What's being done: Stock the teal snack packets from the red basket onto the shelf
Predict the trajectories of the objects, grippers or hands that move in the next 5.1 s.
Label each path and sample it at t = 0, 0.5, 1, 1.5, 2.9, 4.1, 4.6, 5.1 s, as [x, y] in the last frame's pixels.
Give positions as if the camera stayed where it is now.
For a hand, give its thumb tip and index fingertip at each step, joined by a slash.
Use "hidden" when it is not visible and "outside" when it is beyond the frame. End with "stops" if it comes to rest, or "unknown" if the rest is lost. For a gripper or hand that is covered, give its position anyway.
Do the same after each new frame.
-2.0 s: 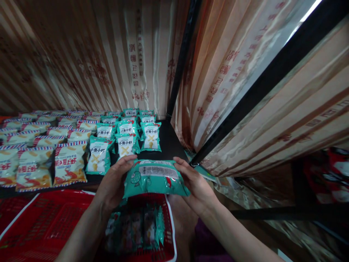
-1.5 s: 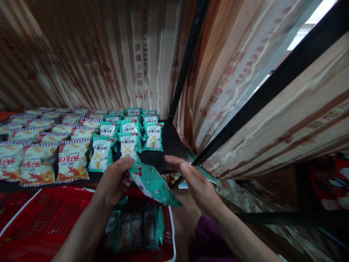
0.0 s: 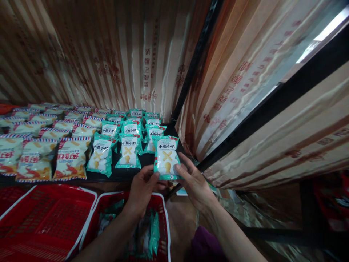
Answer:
teal snack packet: [166, 157] [157, 146] [157, 148] [157, 151] [156, 151] [154, 154] [157, 153] [155, 151]
left hand: [164, 173]/[161, 169] [154, 161]/[150, 154] [157, 167]/[151, 154] [154, 169]/[149, 153] [159, 163]/[159, 149] [152, 174]/[156, 158] [151, 172]/[159, 157] [155, 168]/[158, 155]
right hand: [175, 165]/[177, 154] [161, 154]/[165, 147] [161, 157]/[163, 151] [160, 161]/[165, 148] unknown

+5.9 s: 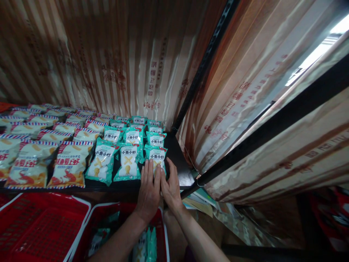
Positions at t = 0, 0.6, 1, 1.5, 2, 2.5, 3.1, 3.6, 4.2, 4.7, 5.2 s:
teal snack packet: hidden hidden hidden [110, 260] [102, 253] outside [159, 197] [155, 180] [151, 178] [155, 170] [174, 190]
left hand: [156, 179]/[160, 166] [178, 242]/[187, 219] unknown

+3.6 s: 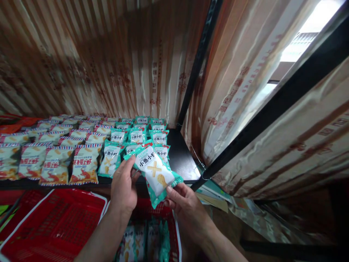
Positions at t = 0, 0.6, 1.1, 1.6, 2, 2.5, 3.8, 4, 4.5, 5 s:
teal snack packet: [155, 173] [152, 172] [154, 164] [173, 182] [180, 185] [181, 179] [181, 180] [180, 182] [178, 183] [153, 162]
left hand: [134, 156]/[134, 158] [130, 152]/[131, 154] [153, 163]/[145, 153] [170, 181]/[165, 168] [179, 192]/[174, 174] [172, 182]/[168, 168] [177, 176]/[174, 169] [179, 177]/[176, 171] [176, 177]/[172, 169] [149, 158]/[148, 157]
right hand: [166, 187]/[163, 183] [162, 189]/[159, 187] [165, 183]/[161, 178] [196, 158]/[186, 155] [196, 162]/[192, 173] [195, 156]/[193, 164] [193, 157]/[189, 163] [192, 157]/[189, 165] [192, 157]/[185, 161] [181, 167]/[175, 165]

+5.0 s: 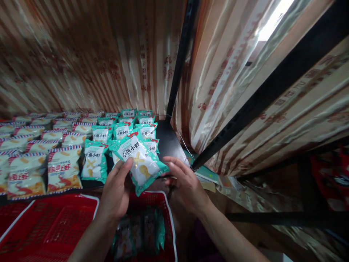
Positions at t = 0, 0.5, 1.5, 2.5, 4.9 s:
teal snack packet: [139, 161] [142, 164] [143, 163] [146, 163] [142, 167]
left hand: [134, 158]/[134, 156] [135, 159]/[137, 156] [136, 158]/[135, 156] [122, 156]/[134, 151] unknown
right hand: [169, 164]/[163, 162] [154, 181]/[155, 183] [159, 177]/[157, 174] [161, 189]/[150, 192] [165, 171]/[163, 174]

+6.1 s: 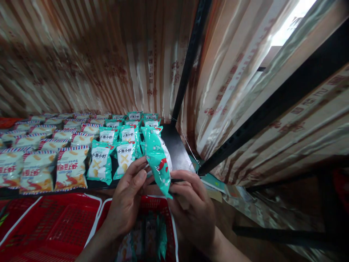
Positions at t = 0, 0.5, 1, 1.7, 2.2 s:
teal snack packet: [158, 160] [161, 161] [161, 164] [160, 165] [172, 163]
left hand: [144, 170]/[149, 159] [156, 172]/[149, 162] [164, 177]/[157, 164] [156, 172]/[154, 164] [170, 172]/[168, 163]
right hand: [174, 191]/[168, 194] [169, 193]/[163, 194] [167, 196]/[159, 198] [176, 175]/[171, 166] [183, 176]/[182, 165]

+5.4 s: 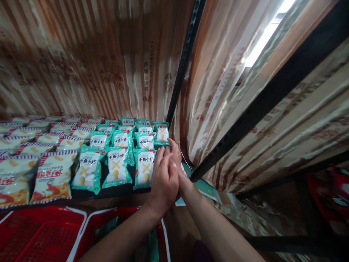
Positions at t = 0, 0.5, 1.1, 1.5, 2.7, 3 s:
left hand: [170, 164]/[170, 154] [149, 191]/[150, 176] [147, 180]/[148, 166] [148, 183]/[148, 167] unknown

